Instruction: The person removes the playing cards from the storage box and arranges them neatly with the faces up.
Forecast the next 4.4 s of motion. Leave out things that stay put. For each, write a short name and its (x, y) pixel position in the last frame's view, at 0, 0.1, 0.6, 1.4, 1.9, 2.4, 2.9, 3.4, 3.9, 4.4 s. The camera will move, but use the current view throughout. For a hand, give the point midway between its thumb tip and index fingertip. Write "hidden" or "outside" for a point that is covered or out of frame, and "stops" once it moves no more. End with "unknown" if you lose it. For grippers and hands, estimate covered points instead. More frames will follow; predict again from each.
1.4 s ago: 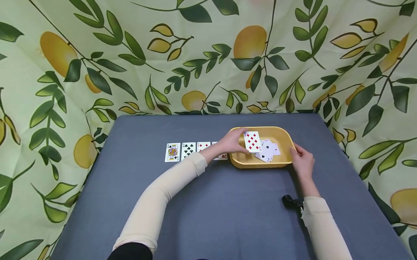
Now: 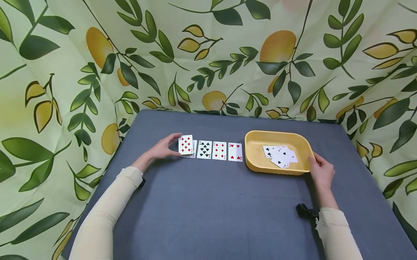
eight of diamonds card: (186, 144) (182, 145) (174, 148) stops
left hand: (183, 145) (179, 145) (171, 148) (171, 148) (171, 148) (171, 148) (171, 143) (180, 134) (202, 131) (228, 132)

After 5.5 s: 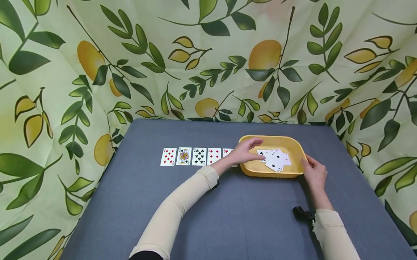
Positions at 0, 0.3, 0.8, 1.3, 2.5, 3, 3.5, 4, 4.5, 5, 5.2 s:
two of spades card: (276, 161) (276, 161) (276, 161) (279, 163) (276, 162) (276, 161) (275, 162) (275, 162) (268, 153) (246, 146) (230, 152)
left hand: (267, 150) (278, 153) (283, 160) (284, 163) (279, 162) (279, 161) (278, 161) (278, 161) (270, 153) (247, 145) (231, 151)

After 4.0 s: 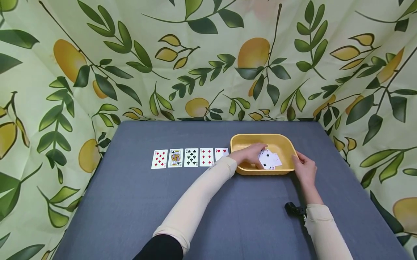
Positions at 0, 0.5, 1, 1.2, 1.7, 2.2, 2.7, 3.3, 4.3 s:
two of spades card: (267, 160) (260, 151) (238, 146) (222, 152) (216, 175) (220, 183) (223, 183) (223, 183) (225, 186)
left hand: (269, 158) (262, 151) (239, 144) (223, 151) (217, 175) (222, 183) (225, 184) (225, 182) (224, 157)

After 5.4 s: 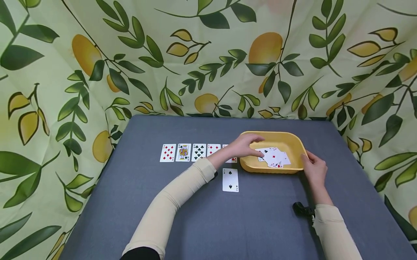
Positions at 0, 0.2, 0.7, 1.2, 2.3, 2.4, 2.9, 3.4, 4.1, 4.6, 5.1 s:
ace of diamonds card: (274, 157) (274, 157) (274, 157) (276, 158) (272, 158) (272, 158) (272, 158) (272, 158) (262, 145) (228, 151) (213, 169)
left hand: (268, 148) (273, 150) (279, 155) (281, 159) (278, 158) (277, 157) (277, 158) (278, 157) (268, 145) (233, 151) (217, 170)

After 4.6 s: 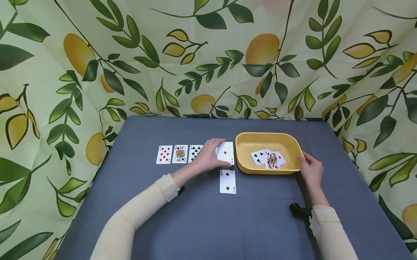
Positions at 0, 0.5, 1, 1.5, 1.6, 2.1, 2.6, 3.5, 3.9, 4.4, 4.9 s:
ace of diamonds card: (225, 152) (210, 171) (210, 179) (209, 180) (209, 180) (210, 180) (210, 181) (215, 186) stops
left hand: (230, 153) (215, 172) (214, 179) (213, 181) (214, 181) (214, 181) (213, 181) (220, 165) (241, 154) (260, 150) (271, 151)

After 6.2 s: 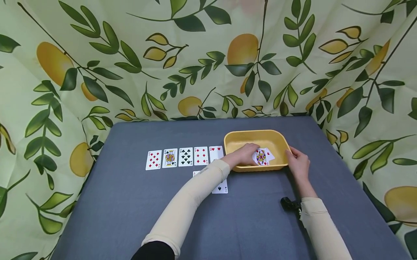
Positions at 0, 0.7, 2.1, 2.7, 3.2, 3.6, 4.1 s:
queen of diamonds card: (261, 157) (261, 157) (234, 153) (204, 165) (184, 176) (182, 181) (181, 181)
left hand: (263, 157) (263, 156) (234, 153) (203, 166) (183, 178) (181, 183) (181, 182)

